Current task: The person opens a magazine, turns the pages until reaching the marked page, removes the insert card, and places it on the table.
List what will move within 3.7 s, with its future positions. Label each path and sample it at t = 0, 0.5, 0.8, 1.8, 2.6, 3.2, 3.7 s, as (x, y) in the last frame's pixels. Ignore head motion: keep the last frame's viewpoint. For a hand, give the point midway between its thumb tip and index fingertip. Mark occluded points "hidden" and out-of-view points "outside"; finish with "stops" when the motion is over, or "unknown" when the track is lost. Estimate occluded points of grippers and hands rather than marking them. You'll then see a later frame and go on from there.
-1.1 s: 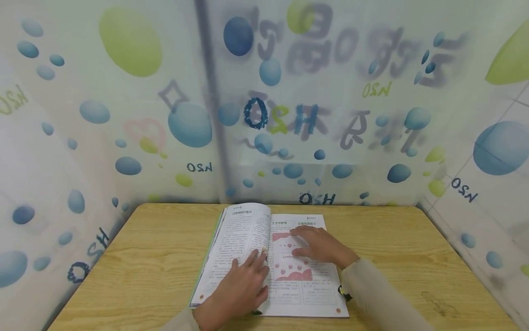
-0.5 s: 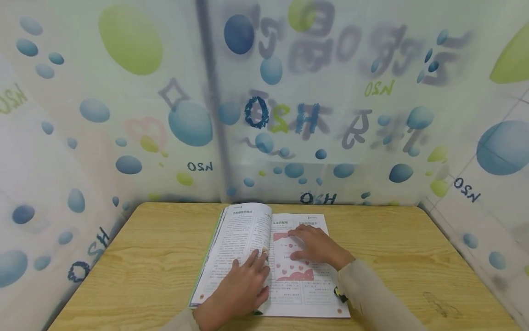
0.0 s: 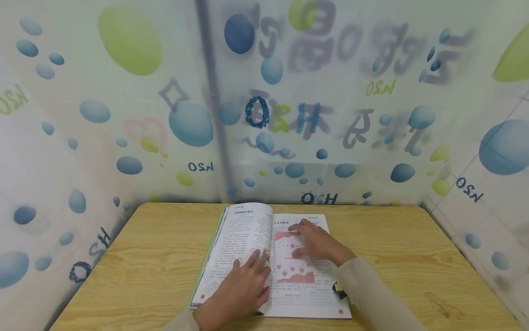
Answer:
pink and white patterned insert card: (294, 257) (295, 262) (296, 262) (334, 253) (366, 255) stops
right hand: (285, 244) (291, 242) (295, 238) (333, 227) (359, 229) (360, 237) (357, 238)

